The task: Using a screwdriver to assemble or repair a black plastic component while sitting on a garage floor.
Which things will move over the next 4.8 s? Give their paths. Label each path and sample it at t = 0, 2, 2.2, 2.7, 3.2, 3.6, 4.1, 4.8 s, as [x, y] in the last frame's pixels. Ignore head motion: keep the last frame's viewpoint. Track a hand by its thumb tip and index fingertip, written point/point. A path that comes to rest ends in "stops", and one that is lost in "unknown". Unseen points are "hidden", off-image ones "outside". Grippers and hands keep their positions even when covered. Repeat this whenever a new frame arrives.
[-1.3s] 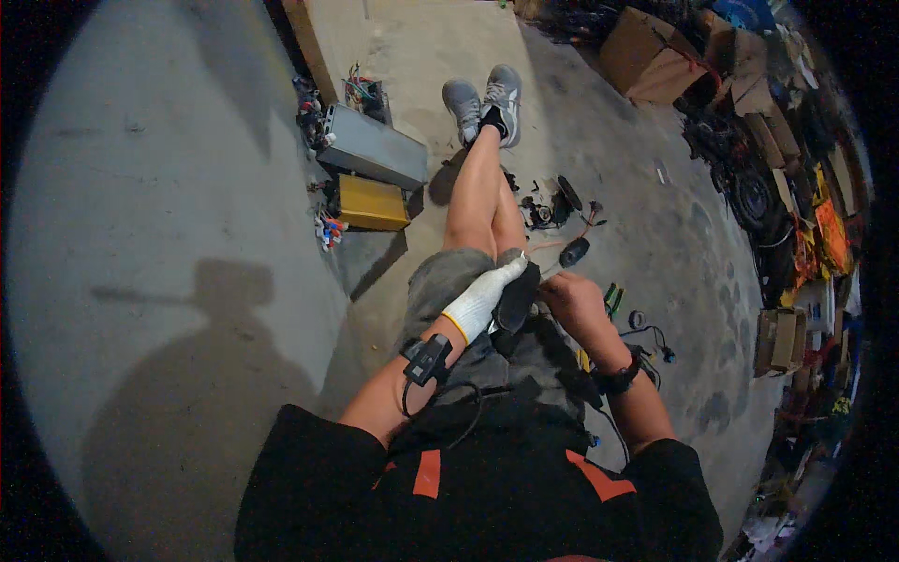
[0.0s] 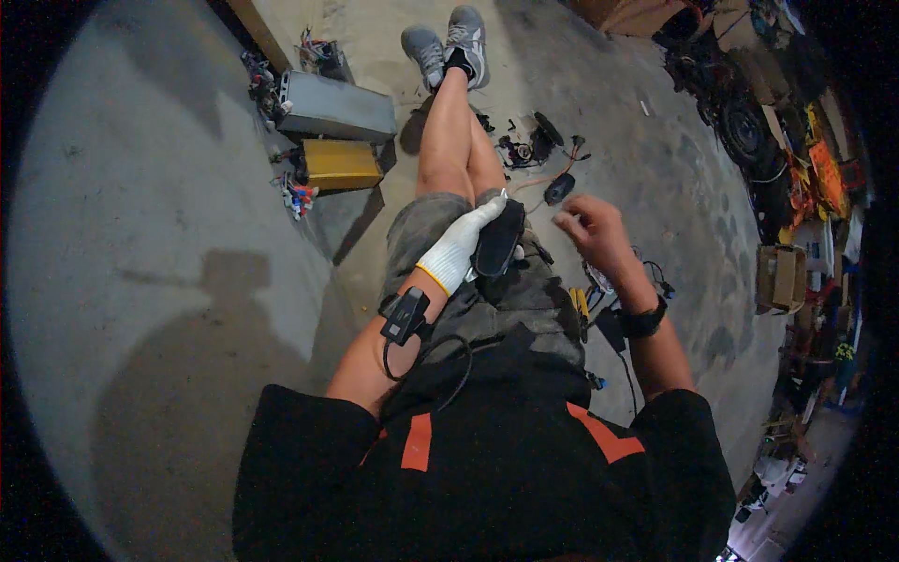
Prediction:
black and red screwdriver: hidden [670, 390] [673, 387] [624, 246] [562, 245] [588, 216] [577, 208] [573, 208]
right hand: [557, 216]/[570, 219] [792, 487]/[763, 456] [805, 476]/[770, 445] [752, 221]/[701, 244] [575, 197]/[575, 190] [583, 211]/[625, 166] [574, 206]/[621, 175] [566, 209]/[614, 179]

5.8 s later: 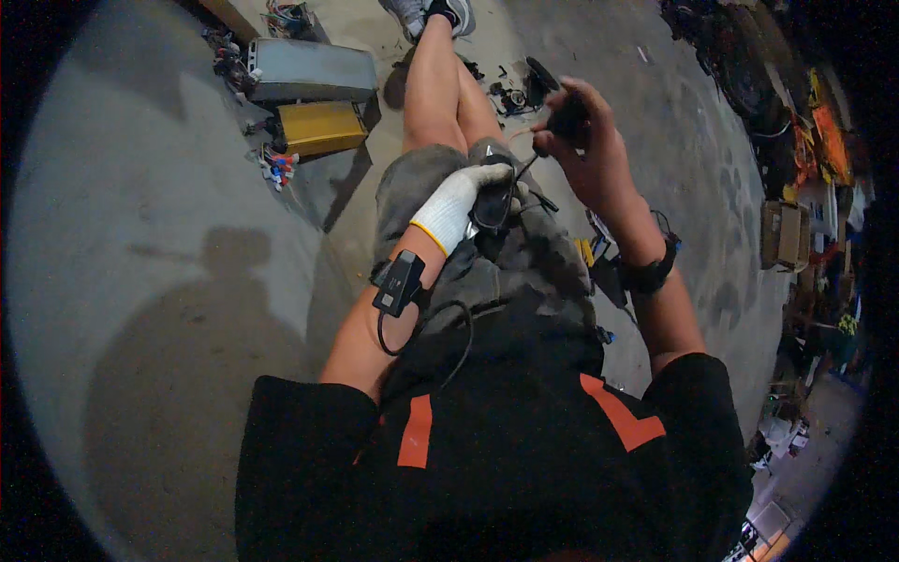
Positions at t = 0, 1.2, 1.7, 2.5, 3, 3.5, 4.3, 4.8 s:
right hand: [542, 134]/[560, 81] [561, 134]/[555, 91] [550, 131]/[549, 91] [558, 120]/[547, 83] [561, 130]/[557, 88] [566, 114]/[563, 83] [564, 121]/[565, 86] [562, 125]/[561, 85]

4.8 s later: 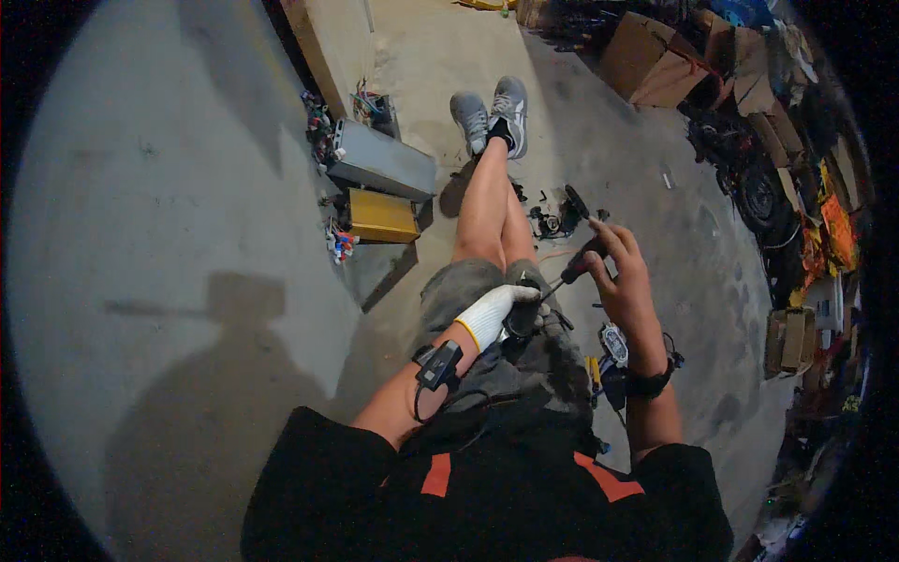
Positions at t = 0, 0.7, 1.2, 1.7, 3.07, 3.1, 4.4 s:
black plastic component with cable: [523, 312] [519, 310] [518, 309] [518, 310] [521, 309] [522, 306] [501, 301]
black and red screwdriver: [575, 268] [575, 269] [571, 275] [574, 274] [583, 285] [584, 292] [563, 334]
left hand: [533, 292]/[541, 301] [529, 292]/[537, 300] [529, 292]/[536, 299] [528, 292]/[535, 300] [533, 286]/[540, 300] [533, 282]/[542, 295] [500, 267]/[518, 274]
right hand: [586, 258]/[590, 225] [589, 254]/[594, 224] [586, 260]/[588, 229] [587, 266]/[591, 238] [617, 251]/[593, 250] [608, 256]/[584, 257] [564, 341]/[569, 333]

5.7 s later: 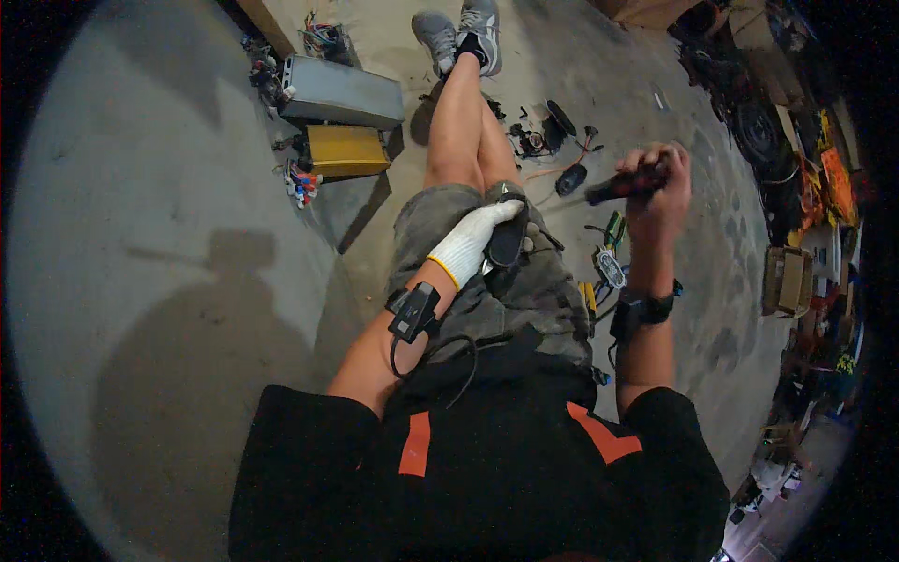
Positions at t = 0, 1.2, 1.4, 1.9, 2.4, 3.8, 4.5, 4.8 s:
black and red screwdriver: [607, 190] [587, 200] [584, 200] [565, 205] [563, 186] [571, 204] [569, 198] [590, 200]
right hand: [681, 148]/[659, 153] [661, 146]/[627, 166] [659, 145]/[623, 166] [629, 150]/[590, 178] [589, 127]/[574, 140] [589, 158]/[591, 163] [577, 159]/[582, 162] [612, 168]/[611, 160]

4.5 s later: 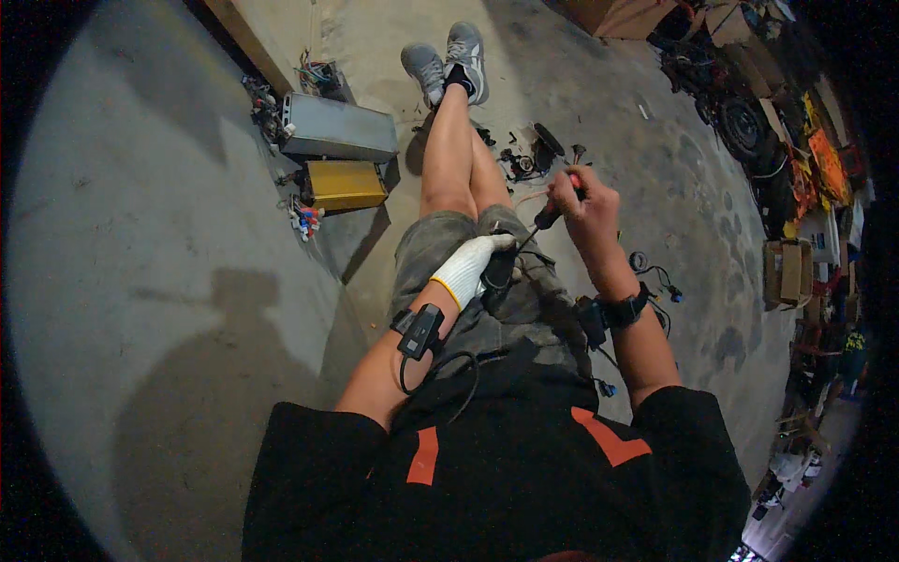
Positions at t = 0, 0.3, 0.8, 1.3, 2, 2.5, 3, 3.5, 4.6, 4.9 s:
black plastic component with cable: [497, 267] [495, 263] [489, 266] [482, 262] [467, 242] [444, 240] [443, 239] [449, 237] [476, 240] [499, 238]
black and red screwdriver: [548, 215] [574, 212] [582, 207] [595, 217] [646, 237] [606, 241] [572, 246] stops
small screw: hidden hidden hidden hidden hidden hidden [483, 271] [484, 274] [567, 208] [554, 211]
left hand: [507, 235]/[513, 248] [502, 233]/[511, 242] [495, 238]/[505, 243] [490, 234]/[499, 244] [461, 208]/[484, 212] [427, 213]/[461, 211] [418, 216]/[457, 215] [431, 214]/[464, 213] [485, 226]/[487, 203] [515, 234]/[510, 200]
right hand: [556, 178]/[562, 180] [589, 183]/[589, 175] [553, 192]/[558, 183] [551, 182]/[567, 182] [633, 214]/[625, 216] [503, 284]/[510, 277] [492, 279]/[491, 272] [493, 281]/[492, 280] [570, 213]/[570, 210] [559, 216]/[562, 208]

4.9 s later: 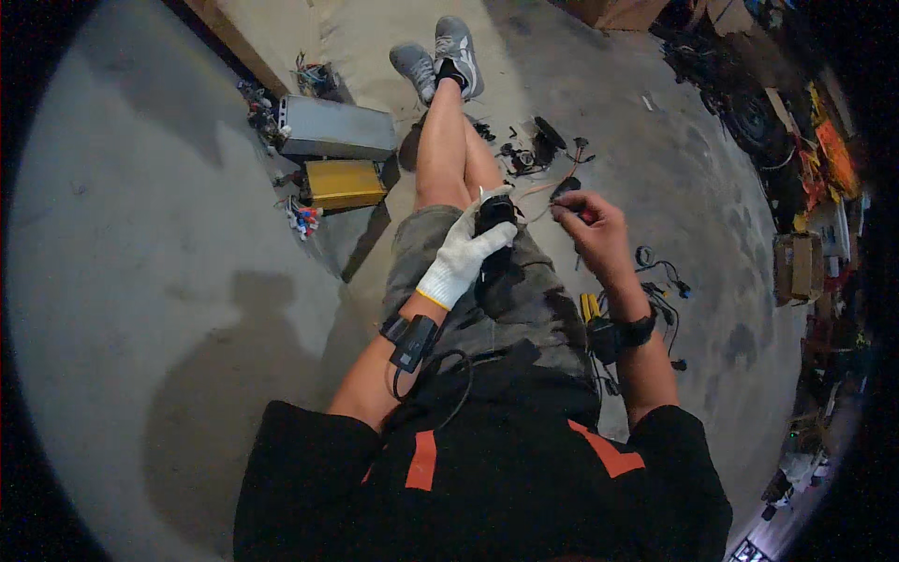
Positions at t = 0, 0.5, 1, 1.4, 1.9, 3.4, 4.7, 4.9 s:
black plastic component with cable: [494, 235] [505, 226] [507, 228] [510, 229] [513, 231] [492, 233] [496, 241] [492, 242]
black and red screwdriver: [580, 247] hidden hidden hidden hidden hidden [597, 233] [609, 224]
small screw: [551, 205] [523, 216] [526, 221] [530, 217] [533, 215] hidden hidden hidden
left hand: [510, 230]/[506, 195] [516, 243]/[518, 201] [521, 244]/[524, 203] [521, 246]/[525, 206] [511, 238]/[526, 201] [483, 243]/[502, 204] [509, 228]/[497, 192] [492, 205]/[494, 191]
right hand: [556, 211]/[558, 202] [528, 223]/[533, 213] [529, 226]/[532, 218] [531, 225]/[535, 219] [537, 221]/[541, 215] [514, 217]/[520, 213] [605, 180]/[599, 187] [679, 183]/[652, 188]

